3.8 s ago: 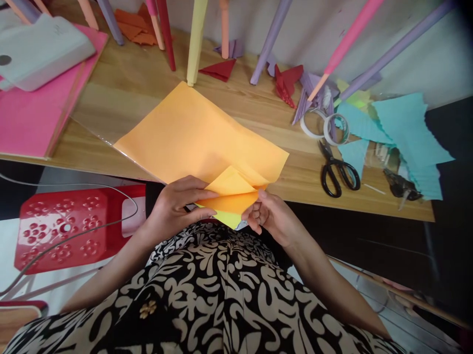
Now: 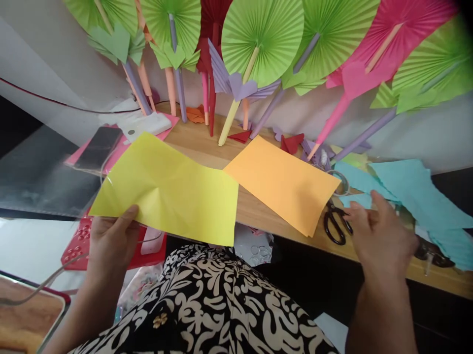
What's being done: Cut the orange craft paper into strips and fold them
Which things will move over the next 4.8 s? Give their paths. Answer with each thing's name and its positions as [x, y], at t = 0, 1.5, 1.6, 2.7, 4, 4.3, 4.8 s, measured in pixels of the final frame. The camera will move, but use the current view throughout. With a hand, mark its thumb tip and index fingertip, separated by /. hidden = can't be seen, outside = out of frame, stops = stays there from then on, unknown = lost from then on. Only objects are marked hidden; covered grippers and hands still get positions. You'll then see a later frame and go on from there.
yellow paper in clear plastic sleeve: [169, 192] [188, 206] [188, 206] [191, 205] [201, 211] [204, 209] [196, 206]
left hand: [140, 201]/[130, 184] [185, 237]/[193, 224] [191, 246]/[197, 239] [176, 241]/[195, 246] [205, 241]/[211, 234] [209, 243]/[215, 235] [213, 249]/[222, 240]
right hand: [349, 203]/[358, 196] [209, 235]/[206, 221] [210, 235]/[207, 222] [209, 235]/[208, 229] [224, 236]/[224, 225] [223, 234]/[225, 223] [227, 228]/[225, 237]

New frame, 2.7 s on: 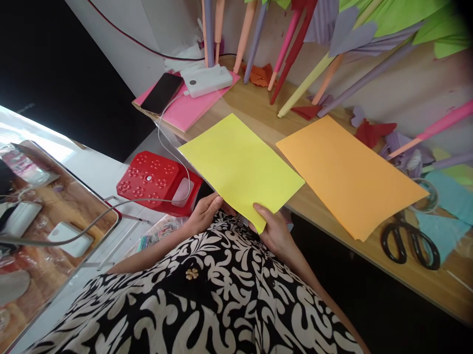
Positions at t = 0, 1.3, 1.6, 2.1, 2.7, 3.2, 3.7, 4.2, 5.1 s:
yellow paper in clear plastic sleeve: [241, 168] [246, 179] [249, 177] [243, 173] [231, 158] [230, 156] [234, 178] [263, 127] [239, 134]
left hand: [225, 195]/[235, 207] [245, 207]/[249, 203] [247, 210]/[252, 205] [250, 217]/[258, 212] [253, 220]/[254, 222] [252, 212]/[268, 218] [227, 253]/[244, 241] [207, 233]/[221, 245] [207, 92]/[204, 76]
right hand: [253, 202]/[248, 198] [268, 207]/[265, 199] [268, 205]/[267, 198] [275, 201]/[266, 209] [262, 192]/[262, 209] [298, 200]/[286, 207] [318, 181]/[273, 186] [299, 179]/[299, 151] [262, 152]/[264, 139]

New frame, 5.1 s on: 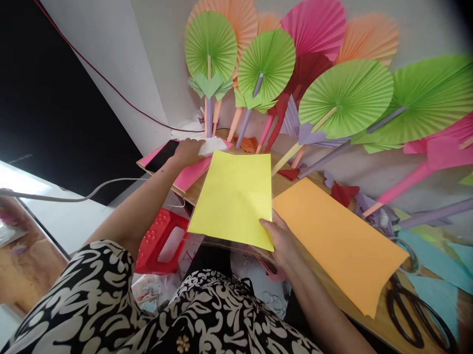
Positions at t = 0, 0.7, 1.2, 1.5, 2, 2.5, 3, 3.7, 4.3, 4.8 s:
yellow paper in clear plastic sleeve: [235, 198] [232, 193] [211, 175] [212, 175] [211, 172] [208, 174] [207, 172] [204, 172] stops
white power bank: [210, 147] [206, 132] [207, 140] [214, 151] [215, 148] [211, 151] stops
black smartphone: [161, 156] [161, 156] [161, 156] [161, 156] [161, 156] [169, 153] [171, 152] [167, 153] stops
left hand: [206, 157]/[204, 144] [201, 145]/[195, 122] [203, 152]/[198, 133] [210, 162]/[208, 145] [213, 158]/[208, 139] [180, 159]/[162, 137] [183, 160]/[162, 135] [232, 175]/[229, 164] [228, 172]/[229, 166] [228, 173]/[227, 166]
right hand: [258, 219]/[257, 201] [254, 216]/[253, 203] [218, 194]/[224, 179] [216, 193]/[219, 182] [215, 192]/[219, 179] [223, 201]/[225, 187] [215, 196]/[219, 183] [259, 245]/[247, 232] [258, 249]/[250, 239] [384, 305]/[365, 282]

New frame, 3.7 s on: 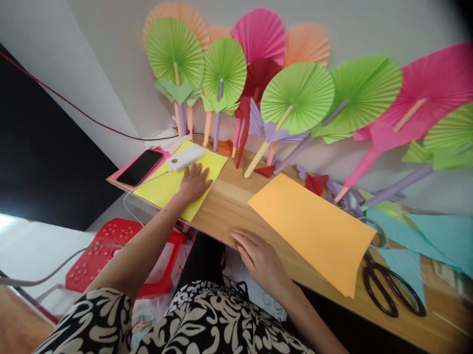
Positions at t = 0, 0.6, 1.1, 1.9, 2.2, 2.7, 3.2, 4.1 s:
stack of orange paper: [312, 229] [312, 229] [312, 229] [322, 229] [354, 233] [306, 198] [308, 215] [285, 273]
left hand: [211, 180]/[207, 170] [206, 177]/[207, 171] [206, 178]/[205, 171] [278, 194]/[276, 170] [288, 193]/[287, 181] [267, 196]/[266, 184] [259, 203]/[261, 198] [298, 158]/[298, 153]
right hand: [240, 246]/[227, 235] [240, 250]/[232, 242] [356, 283]/[339, 264] [390, 230]/[398, 211] outside [338, 231]/[339, 226] [334, 250]/[338, 240] [352, 290]/[331, 279]

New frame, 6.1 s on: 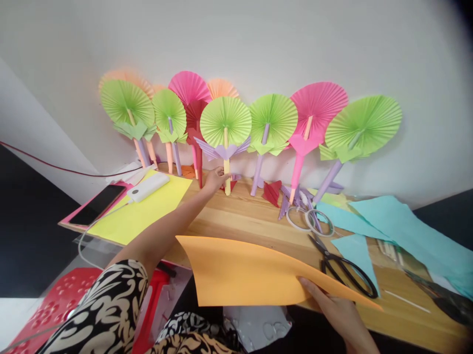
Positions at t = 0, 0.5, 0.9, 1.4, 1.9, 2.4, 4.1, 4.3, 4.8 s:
stack of orange paper: [259, 271] [258, 273] [279, 245] [261, 224] [256, 220] [240, 231] [154, 212] [156, 216] [156, 216]
left hand: [235, 174]/[228, 175] [232, 174]/[228, 169] [201, 172]/[208, 176] [217, 227]/[220, 216] [213, 222]/[215, 213] [201, 224]/[203, 214] [135, 240]/[139, 245] [135, 245]/[139, 243] [137, 243]/[139, 242]
right hand: [300, 277]/[293, 278] [300, 276]/[295, 278] [305, 268]/[306, 258] [300, 263]/[300, 252] [289, 258]/[286, 245] [281, 259]/[284, 244] [172, 311]/[169, 328] [170, 252]/[163, 246] [169, 241]/[172, 246]

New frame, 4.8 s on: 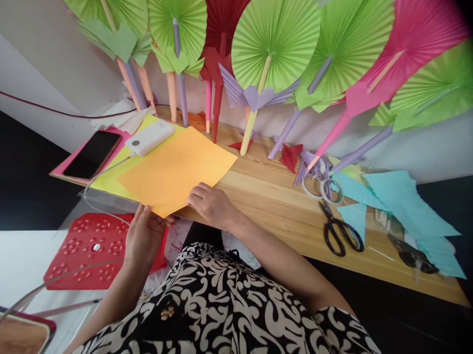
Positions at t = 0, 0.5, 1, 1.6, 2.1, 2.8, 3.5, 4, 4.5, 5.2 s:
single orange paper sheet: [177, 170] [184, 155] [259, 173] [270, 204] [262, 206] [270, 229] [262, 229] [269, 213] [276, 216] [269, 212]
left hand: [155, 203]/[156, 202] [158, 213]/[176, 222] [275, 259]/[288, 242] [271, 243]/[275, 228] [248, 213]/[259, 214] [217, 226]/[222, 226] [214, 218]/[219, 212] [219, 199]/[209, 204] stops
right hand: [188, 201]/[190, 205] [252, 167]/[250, 174] [289, 211]/[293, 214] [322, 267]/[313, 259] [285, 249]/[284, 230] [310, 264]/[303, 249] [306, 256]/[303, 246] [314, 246]/[306, 251] [307, 244]/[308, 255] [308, 245]/[308, 252]

